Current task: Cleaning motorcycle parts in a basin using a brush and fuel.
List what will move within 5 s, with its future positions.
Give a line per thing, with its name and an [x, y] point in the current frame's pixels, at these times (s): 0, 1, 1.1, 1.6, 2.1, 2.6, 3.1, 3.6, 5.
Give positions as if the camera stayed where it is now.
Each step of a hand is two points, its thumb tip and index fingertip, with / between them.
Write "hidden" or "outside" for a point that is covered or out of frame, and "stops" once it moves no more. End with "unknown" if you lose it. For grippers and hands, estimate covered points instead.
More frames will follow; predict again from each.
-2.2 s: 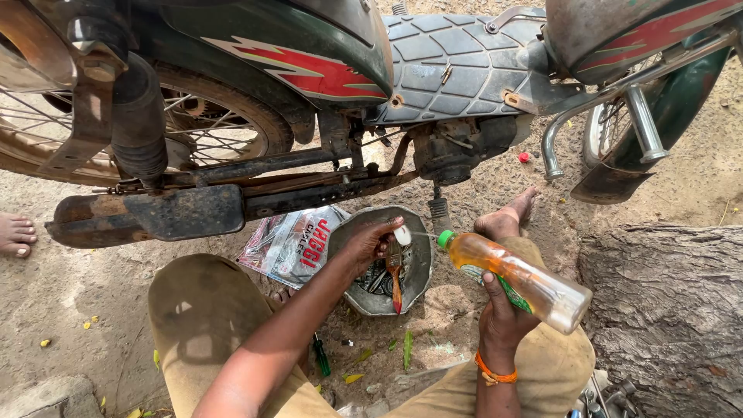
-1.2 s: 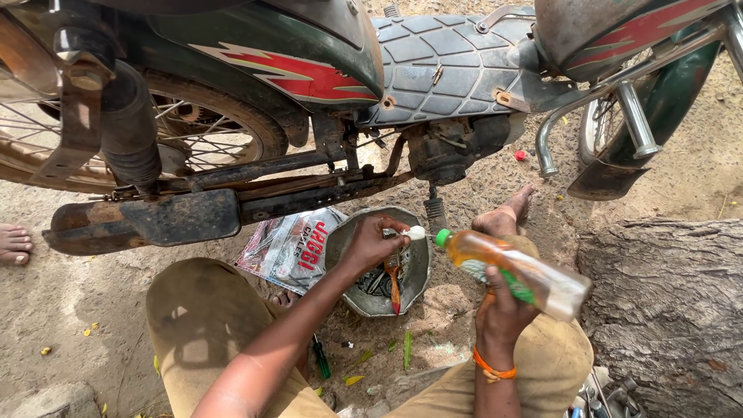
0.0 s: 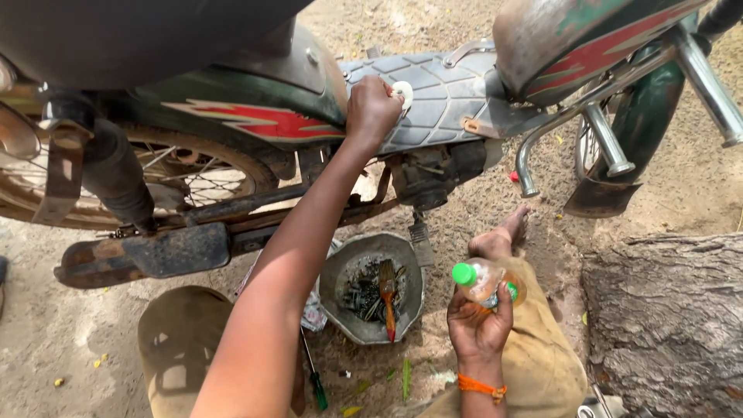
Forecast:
plastic fuel bottle with green cap: [490, 284] [479, 294] [478, 295] [466, 309] [470, 311] [467, 311] [469, 300] [480, 303] [460, 291]
left hand: [400, 97]/[392, 99] [367, 270]/[371, 265] [366, 269]/[371, 265] [375, 273]/[378, 269] [378, 277]/[380, 269] [381, 280]/[381, 268] [381, 274]/[384, 268] [383, 294]/[379, 296] [356, 270]/[352, 265]
right hand: [505, 283]/[489, 265] [476, 284]/[482, 269] [471, 286]/[487, 272] [451, 297]/[479, 281] [455, 299]/[484, 282] [454, 300]/[482, 283] [471, 289]/[474, 277] [486, 289]/[476, 275] [474, 282]/[458, 277]

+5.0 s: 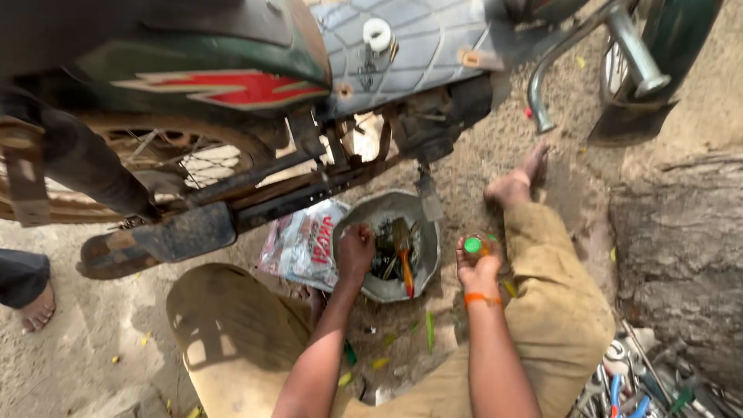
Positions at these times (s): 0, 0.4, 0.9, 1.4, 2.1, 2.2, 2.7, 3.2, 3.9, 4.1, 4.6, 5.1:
plastic fuel bottle with green cap: [478, 247] [461, 254] [453, 252] stops
brush with orange and red handle: [403, 254] [403, 254] [403, 254] [411, 250] [421, 243] [423, 248] [394, 274] [388, 261] [403, 276] [390, 272] [383, 263] [383, 258]
dark metal carburetor body: hidden hidden hidden [380, 248] [378, 256] [378, 258] [369, 258] [372, 256] [364, 248] [359, 249] [368, 256] [369, 253]
left hand: [369, 234]/[365, 229] [372, 263]/[366, 257] [381, 262]/[367, 245] [379, 253]/[372, 247] [384, 263]/[368, 252] [384, 262]/[368, 251] [365, 239]/[370, 239] [360, 240]/[359, 239] [359, 240]/[344, 238] [354, 240]/[340, 236] [362, 235]/[360, 240] [365, 231]/[364, 239]
right hand: [494, 238]/[477, 234] [491, 254]/[477, 252] [445, 277]/[442, 282] [421, 265]/[426, 249] [425, 243]/[428, 239] [427, 243]/[429, 240] [391, 277]/[388, 273] [384, 262]/[386, 255] [398, 274]/[400, 268] [385, 276]/[386, 270] [379, 267]/[379, 260] [382, 266]/[382, 257]

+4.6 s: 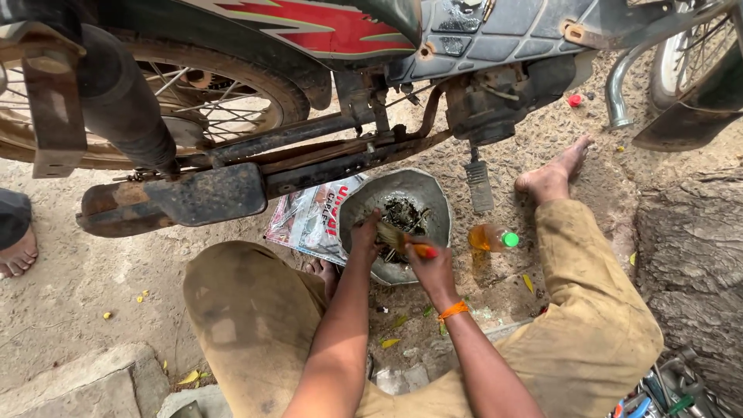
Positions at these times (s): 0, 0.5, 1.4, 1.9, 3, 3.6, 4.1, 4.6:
brush with orange and red handle: [405, 243] [405, 238] [415, 236] [406, 239] [418, 232] [434, 223] [418, 245] [416, 242]
dark metal carburetor body: [382, 232] [384, 229] [385, 231] [384, 233] [386, 225] [392, 219] [389, 229] [381, 232]
right hand: [403, 248]/[403, 239] [407, 248]/[407, 237] [416, 244]/[417, 234] [404, 247]/[403, 235] [413, 237]/[411, 232] [431, 222]/[431, 225] [416, 248]/[416, 236] [410, 245]/[406, 235]

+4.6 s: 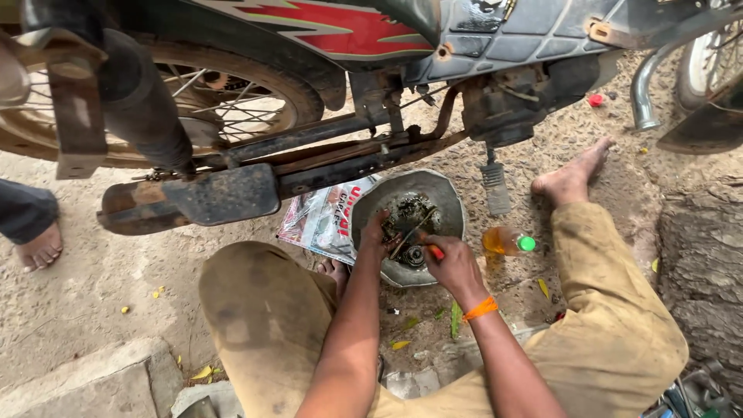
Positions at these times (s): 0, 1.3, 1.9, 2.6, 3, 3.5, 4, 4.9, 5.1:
brush with orange and red handle: [427, 244] [417, 241] [419, 239] [416, 238] [412, 243] [434, 232] [420, 232] [426, 238] [411, 242]
right hand: [422, 247]/[417, 237] [418, 249]/[415, 239] [421, 246]/[419, 237] [416, 250]/[415, 238] [414, 253]/[412, 240] [432, 234]/[432, 229] [421, 236]/[421, 226] [423, 245]/[421, 235] [412, 249]/[410, 240]

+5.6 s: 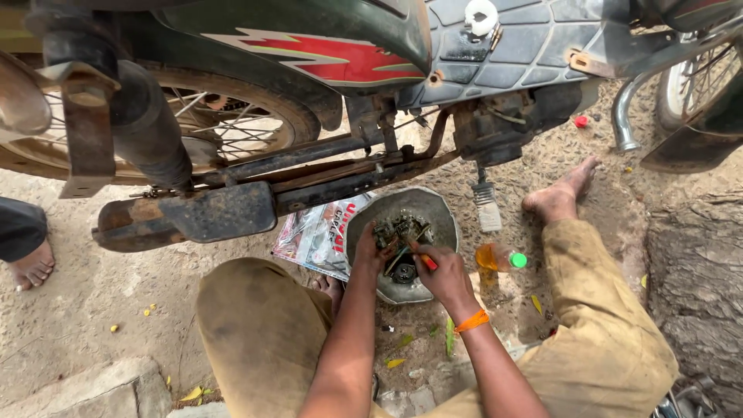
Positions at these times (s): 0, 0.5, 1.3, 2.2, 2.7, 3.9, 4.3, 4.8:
brush with orange and red handle: [419, 252] [406, 250] [417, 253] [426, 259] [424, 254] [429, 247] [434, 238] [426, 261]
left hand: [373, 218]/[380, 222] [376, 219]/[386, 223] [386, 224]/[386, 234] [382, 217]/[386, 223] [377, 218]/[381, 226] [385, 220]/[388, 223] [390, 222]/[394, 222] [392, 220]/[394, 223]
right hand: [412, 258]/[411, 248] [411, 261]/[408, 250] [415, 261]/[413, 251] [424, 267]/[424, 256] [422, 263]/[419, 252] [429, 247]/[430, 241] [429, 244]/[430, 240] [423, 265]/[420, 255]

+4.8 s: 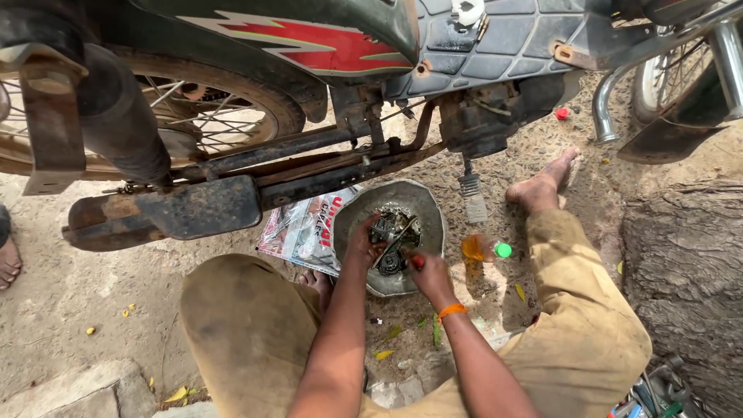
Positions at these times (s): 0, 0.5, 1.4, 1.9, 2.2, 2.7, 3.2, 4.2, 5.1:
brush with orange and red handle: [412, 255] [417, 243] [432, 230] [403, 244] [397, 245] [418, 240] [401, 243] [417, 239] [418, 245]
left hand: [378, 215]/[380, 217] [373, 212]/[364, 216] [371, 204]/[379, 217] [367, 212]/[372, 221] [365, 210]/[368, 221] [372, 214]/[368, 227] [374, 221]/[366, 233] [374, 220]/[373, 229] [365, 217]/[369, 225]
right hand: [409, 259]/[406, 249] [412, 246]/[413, 238] [428, 233]/[428, 228] [405, 249]/[406, 243] [401, 250]/[401, 244] [416, 242]/[416, 241] [401, 247]/[402, 243] [408, 241]/[410, 236] [412, 251]/[415, 244]

